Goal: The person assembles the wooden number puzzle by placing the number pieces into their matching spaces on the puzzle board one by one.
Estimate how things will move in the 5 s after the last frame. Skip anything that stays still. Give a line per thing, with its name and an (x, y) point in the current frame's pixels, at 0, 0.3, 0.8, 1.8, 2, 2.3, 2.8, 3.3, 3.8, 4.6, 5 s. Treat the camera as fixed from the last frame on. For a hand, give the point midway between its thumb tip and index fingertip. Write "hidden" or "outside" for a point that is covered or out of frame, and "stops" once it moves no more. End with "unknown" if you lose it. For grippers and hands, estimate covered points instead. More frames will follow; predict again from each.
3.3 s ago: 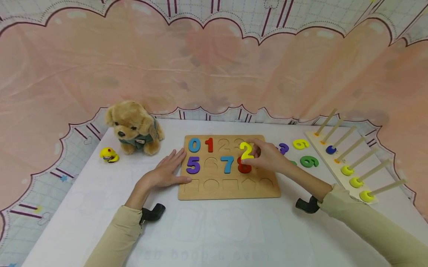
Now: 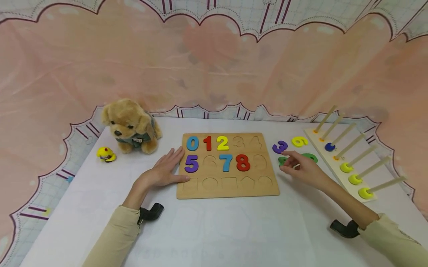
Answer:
green number 4 piece: (283, 160) (283, 160) (283, 160) (283, 160) (283, 160) (283, 160) (283, 160) (284, 162) (285, 162) (285, 162) (273, 151)
right hand: (276, 161) (289, 162) (295, 163) (296, 161) (296, 161) (293, 161) (281, 162) (277, 161) (277, 162) (276, 162) (265, 153)

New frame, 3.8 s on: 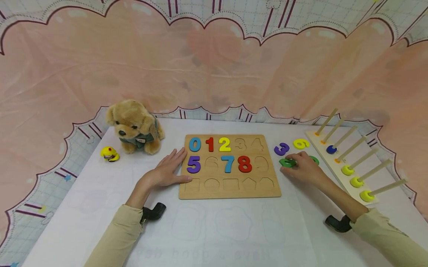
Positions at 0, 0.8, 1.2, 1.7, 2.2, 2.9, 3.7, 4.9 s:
green number 4 piece: (288, 163) (287, 163) (275, 153) (258, 144) stops
right hand: (279, 164) (277, 164) (267, 154) (253, 145) (252, 145) (279, 145) (303, 163) (297, 163)

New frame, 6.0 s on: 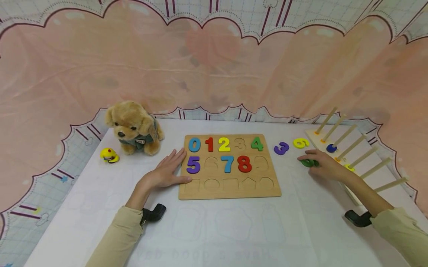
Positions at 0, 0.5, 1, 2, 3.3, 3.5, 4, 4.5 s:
green number 9 piece: (309, 162) (309, 162) (310, 160) (297, 156) (263, 163) stops
right hand: (298, 165) (299, 165) (301, 162) (288, 158) (255, 164) (254, 164) (252, 163) (285, 142)

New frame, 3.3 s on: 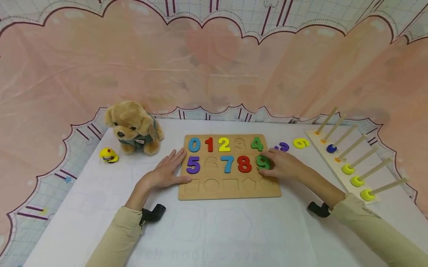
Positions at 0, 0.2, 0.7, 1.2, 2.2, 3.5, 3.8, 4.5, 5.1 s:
right hand: (254, 164) (254, 164) (252, 164) (285, 142) (291, 141) (288, 141) (291, 141) stops

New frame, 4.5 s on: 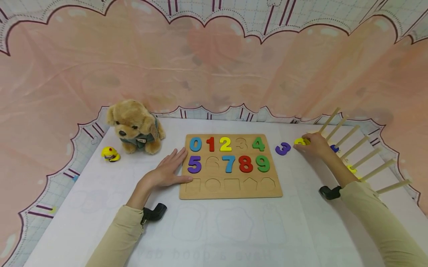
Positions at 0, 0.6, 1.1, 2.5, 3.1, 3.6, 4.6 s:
yellow number 6 piece: (301, 142) (300, 142) (299, 136) (236, 153) (214, 163) stops
right hand: (294, 142) (294, 142) (291, 136) (229, 153) (206, 164) stops

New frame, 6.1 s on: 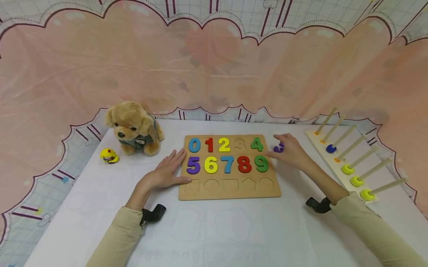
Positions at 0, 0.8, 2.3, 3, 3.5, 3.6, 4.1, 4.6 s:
purple number 3 piece: (279, 148) (282, 148) (277, 138) (247, 142) (241, 144) stops
right hand: (265, 145) (275, 146) (268, 140) (239, 144) (234, 145) stops

